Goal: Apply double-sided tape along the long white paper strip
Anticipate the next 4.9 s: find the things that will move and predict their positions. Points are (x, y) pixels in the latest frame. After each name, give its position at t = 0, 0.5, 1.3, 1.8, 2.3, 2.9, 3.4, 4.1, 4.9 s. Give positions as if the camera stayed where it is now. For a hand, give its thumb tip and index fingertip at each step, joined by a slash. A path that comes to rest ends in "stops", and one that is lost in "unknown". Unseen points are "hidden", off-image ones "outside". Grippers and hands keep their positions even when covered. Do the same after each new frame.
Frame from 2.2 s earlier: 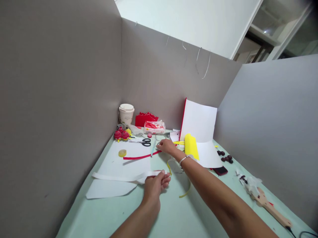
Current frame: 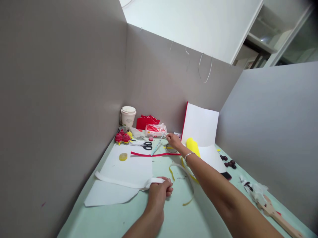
long white paper strip: (127, 184) (127, 184) (124, 178) (124, 178) (126, 182) (128, 179) (128, 178) (124, 177) (122, 176)
thin, nearly empty white tape roll: (164, 140) (168, 133) (171, 160) (171, 161) (172, 163) (176, 167) (176, 179) (179, 162) (171, 135)
left hand: (172, 179)/(168, 181) (172, 179)/(167, 180) (165, 167)/(165, 171) (168, 170)/(164, 173) (164, 169)/(162, 172) (172, 172)/(171, 175) (168, 170)/(168, 176) (166, 170)/(168, 174) (169, 173)/(169, 183)
right hand: (165, 139)/(166, 136) (169, 135)/(170, 133) (176, 174)/(171, 174) (178, 174)/(173, 173) (180, 173)/(174, 173) (184, 177)/(182, 162) (183, 174)/(177, 171) (188, 160)/(187, 165) (168, 131)/(170, 129)

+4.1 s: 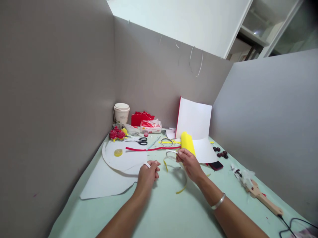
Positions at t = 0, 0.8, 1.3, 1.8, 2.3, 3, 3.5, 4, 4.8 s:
long white paper strip: (115, 169) (113, 169) (113, 172) (111, 170) (110, 174) (123, 177) (124, 180) stops
white tape roll with blue-printed core: (167, 142) (167, 142) (163, 143) (164, 142) (163, 133) (172, 164) (167, 168) (160, 175) (162, 175)
thin, nearly empty white tape roll: (172, 155) (165, 131) stops
left hand: (158, 162)/(160, 165) (161, 165)/(161, 174) (154, 162)/(159, 172) (155, 165)/(159, 173) (155, 164)/(161, 172) (160, 175)/(163, 184) (173, 186)/(171, 195) (151, 172)/(150, 180) (150, 171)/(150, 176)
right hand: (179, 152)/(179, 156) (162, 127)/(163, 124) (160, 144)/(161, 141) (162, 143)/(164, 140) (166, 138)/(164, 140) (174, 168)/(171, 165) (166, 180)/(164, 176) (161, 189)/(159, 186) (166, 183)/(160, 182)

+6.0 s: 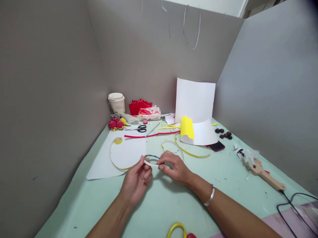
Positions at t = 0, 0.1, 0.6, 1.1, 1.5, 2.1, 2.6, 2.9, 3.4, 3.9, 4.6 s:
white tape roll with blue-printed core: (152, 161) (153, 160) (153, 161) (154, 160) (154, 161) (155, 160) (149, 149) (157, 148) (158, 155) stops
left hand: (146, 157)/(147, 162) (146, 156)/(148, 162) (151, 158)/(151, 166) (152, 159)/(152, 167) (152, 159)/(152, 167) (152, 160)/(153, 166) (153, 161)/(155, 159) (157, 162)/(159, 164) (153, 162)/(152, 162) stops
right hand: (160, 166)/(156, 168) (160, 166)/(157, 168) (158, 166)/(158, 170) (159, 166)/(161, 170) (160, 165)/(160, 169) (159, 165)/(160, 166) (158, 164)/(157, 161) (160, 161)/(157, 159) (156, 167)/(155, 168) stops

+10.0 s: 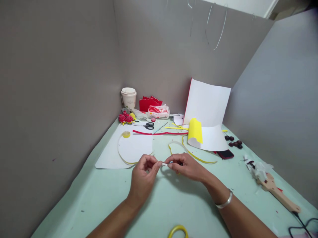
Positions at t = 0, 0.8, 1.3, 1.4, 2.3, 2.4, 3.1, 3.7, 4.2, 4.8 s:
long white paper strip: (122, 159) (124, 162) (114, 182) (114, 184) (117, 180) (123, 179) (124, 176) stops
white tape roll with blue-printed core: (171, 163) (207, 145) (217, 199) (205, 195) (198, 180) (198, 178) (189, 195) (186, 203) (184, 204) (183, 204)
left hand: (160, 161)/(156, 164) (157, 173)/(157, 162) (157, 198)/(160, 177) (156, 201)/(160, 179) (167, 213)/(169, 184) (169, 219)/(171, 188) (165, 215)/(167, 189) (165, 218)/(165, 191) (165, 220)/(166, 191) (162, 221)/(164, 189)
right hand: (169, 166)/(165, 167) (214, 137)/(211, 137) (213, 173)/(209, 173) (199, 175)/(197, 176) (182, 177)/(182, 178) (182, 175)/(183, 176) (174, 176)/(175, 179) (171, 184)/(171, 187) stops

